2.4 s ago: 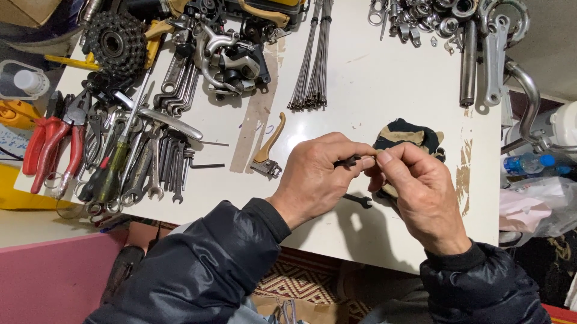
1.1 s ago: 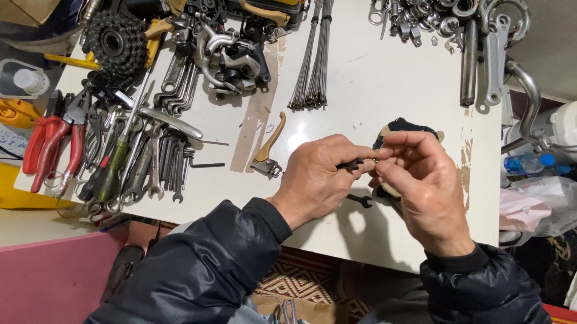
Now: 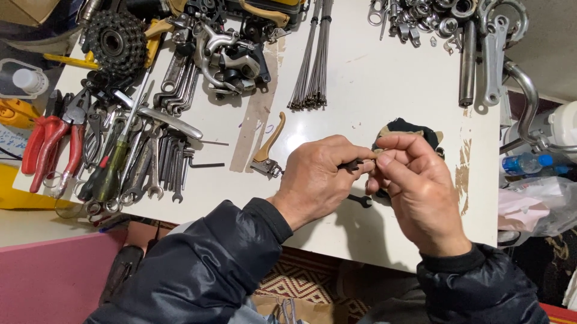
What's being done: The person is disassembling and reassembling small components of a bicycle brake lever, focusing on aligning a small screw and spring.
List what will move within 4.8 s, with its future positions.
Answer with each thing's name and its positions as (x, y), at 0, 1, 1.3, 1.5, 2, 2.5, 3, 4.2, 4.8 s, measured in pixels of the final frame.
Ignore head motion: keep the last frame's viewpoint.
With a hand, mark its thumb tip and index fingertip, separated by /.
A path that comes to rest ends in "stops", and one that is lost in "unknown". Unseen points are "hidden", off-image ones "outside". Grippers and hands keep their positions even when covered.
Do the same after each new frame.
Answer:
small black open-end wrench: (349, 166) (348, 163) (349, 165) (353, 168) (353, 166) (346, 156) (347, 160) (345, 157) (343, 155)
left hand: (360, 167)/(372, 162) (362, 166)/(369, 161) (361, 167)/(369, 162) (351, 170)/(373, 161) (358, 168)/(361, 170) (357, 158)/(354, 164) (356, 162)/(352, 167) (359, 159)/(356, 163) (358, 159)/(356, 163)
right hand: (384, 159)/(378, 142) (383, 160)/(380, 146) (381, 164)/(376, 148) (385, 162)/(376, 147) (379, 169)/(382, 151) (372, 169)/(366, 152) (367, 170)/(366, 160) (371, 171)/(368, 166) (362, 175)/(366, 155)

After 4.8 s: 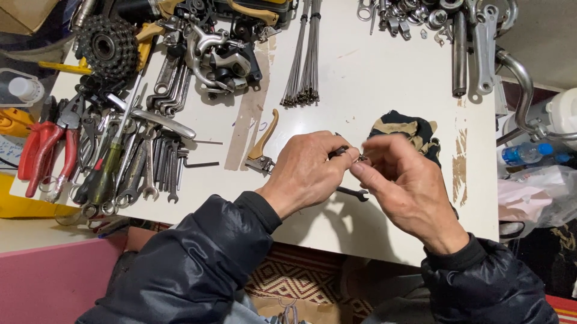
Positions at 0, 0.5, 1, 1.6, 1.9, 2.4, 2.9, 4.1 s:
right hand: (357, 170)/(360, 151) (365, 160)/(358, 161) (366, 166)/(364, 152) (365, 164)/(358, 155) (363, 157)/(356, 161) (364, 166)/(366, 141) (369, 152)/(359, 162) (366, 165)/(361, 156)

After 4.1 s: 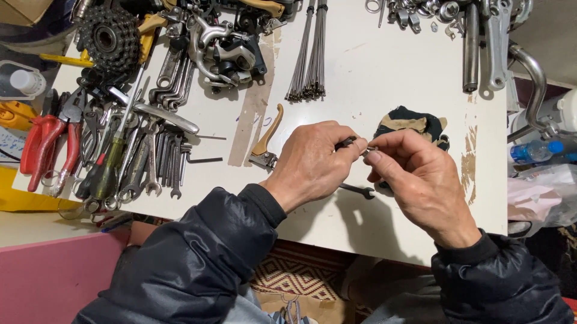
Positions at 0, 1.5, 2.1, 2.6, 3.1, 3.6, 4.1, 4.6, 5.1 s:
small black open-end wrench: (345, 142) (235, 120) (242, 148) (239, 134) (237, 120) (245, 126) (228, 180) (228, 180) hidden
small metal screw: (370, 148) hidden hidden (268, 174) (268, 174) (268, 174) (279, 168) (291, 160) (304, 152)
left hand: (359, 143)/(356, 151) (244, 127)/(239, 132) (239, 161)/(244, 163) (250, 175)/(253, 166) (232, 130)/(237, 124) (246, 136)/(244, 123) (246, 136)/(251, 132) (264, 139)/(266, 127) (292, 119)/(295, 125)
right hand: (373, 161)/(368, 151) (359, 160)/(355, 142) (358, 167)/(356, 155) (355, 171)/(355, 159) (341, 183)/(344, 168) (329, 191)/(321, 180) (279, 183)/(265, 166) (279, 176)/(275, 174) (302, 162)/(305, 147)

